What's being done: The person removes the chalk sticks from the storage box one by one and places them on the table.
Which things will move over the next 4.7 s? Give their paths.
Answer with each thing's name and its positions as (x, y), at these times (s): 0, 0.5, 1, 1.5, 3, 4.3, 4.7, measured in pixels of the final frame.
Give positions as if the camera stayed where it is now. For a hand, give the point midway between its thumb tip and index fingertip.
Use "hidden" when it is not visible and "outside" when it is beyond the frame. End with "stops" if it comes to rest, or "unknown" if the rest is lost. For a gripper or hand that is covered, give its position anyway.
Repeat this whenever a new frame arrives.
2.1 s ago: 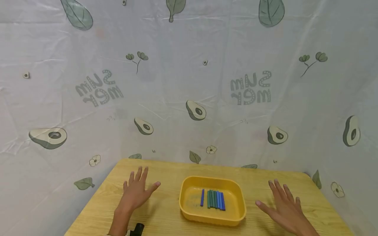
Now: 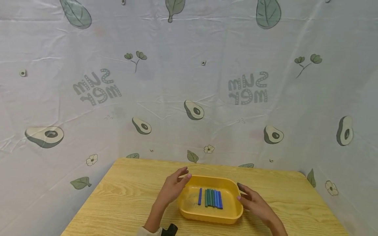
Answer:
blue chalk stick: (200, 197) (200, 197) (200, 197) (200, 197) (201, 197) (202, 189) (197, 185)
left hand: (193, 171) (203, 178) (206, 182) (206, 188) (207, 193) (207, 185) (202, 183)

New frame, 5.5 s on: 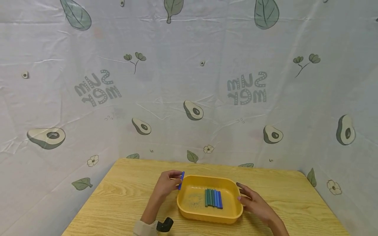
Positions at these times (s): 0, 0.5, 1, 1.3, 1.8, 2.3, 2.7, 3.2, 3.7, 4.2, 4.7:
blue chalk stick: (181, 181) (172, 180) (166, 182) (160, 187) (155, 191) (156, 194) stops
left hand: (186, 177) (176, 177) (170, 179) (164, 184) (160, 188) (159, 190) (160, 191) (160, 190) (163, 184) (174, 180) (182, 178)

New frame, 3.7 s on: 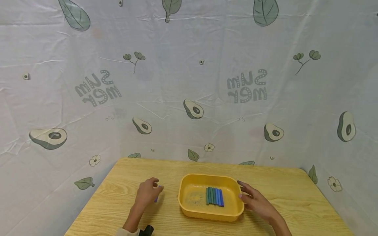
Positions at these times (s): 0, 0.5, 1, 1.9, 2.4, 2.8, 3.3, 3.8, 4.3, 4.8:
left hand: (164, 183) (174, 179) (183, 176) (199, 175) (204, 176) (207, 177) (210, 181) (212, 187) (211, 193) (213, 194)

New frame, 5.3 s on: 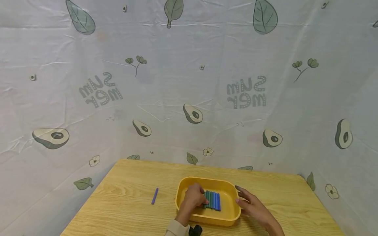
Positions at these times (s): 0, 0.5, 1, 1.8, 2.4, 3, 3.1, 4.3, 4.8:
light green chalk stick: (205, 199) (205, 199) (206, 199) (204, 197) (201, 190) (197, 185) (195, 185) (178, 182) (171, 184)
left hand: (210, 197) (209, 197) (209, 197) (208, 194) (205, 188) (201, 184) (199, 183) (182, 179) (174, 182)

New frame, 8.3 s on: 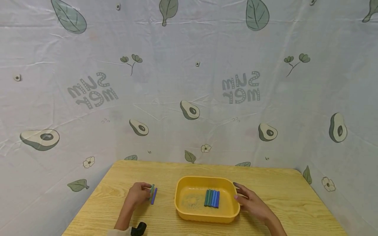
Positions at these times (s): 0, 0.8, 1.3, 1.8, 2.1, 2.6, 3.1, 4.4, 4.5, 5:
left hand: (155, 191) (154, 189) (160, 183) (170, 180) (177, 180) (187, 181) (195, 180) (209, 184) (210, 185) (211, 191)

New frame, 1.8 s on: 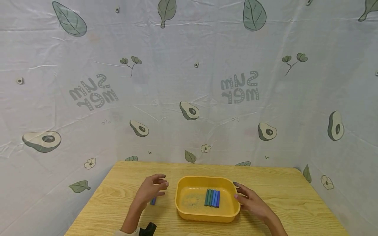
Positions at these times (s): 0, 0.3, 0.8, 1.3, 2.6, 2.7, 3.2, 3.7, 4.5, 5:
left hand: (170, 180) (177, 180) (187, 180) (195, 180) (209, 183) (210, 184) (211, 191) stops

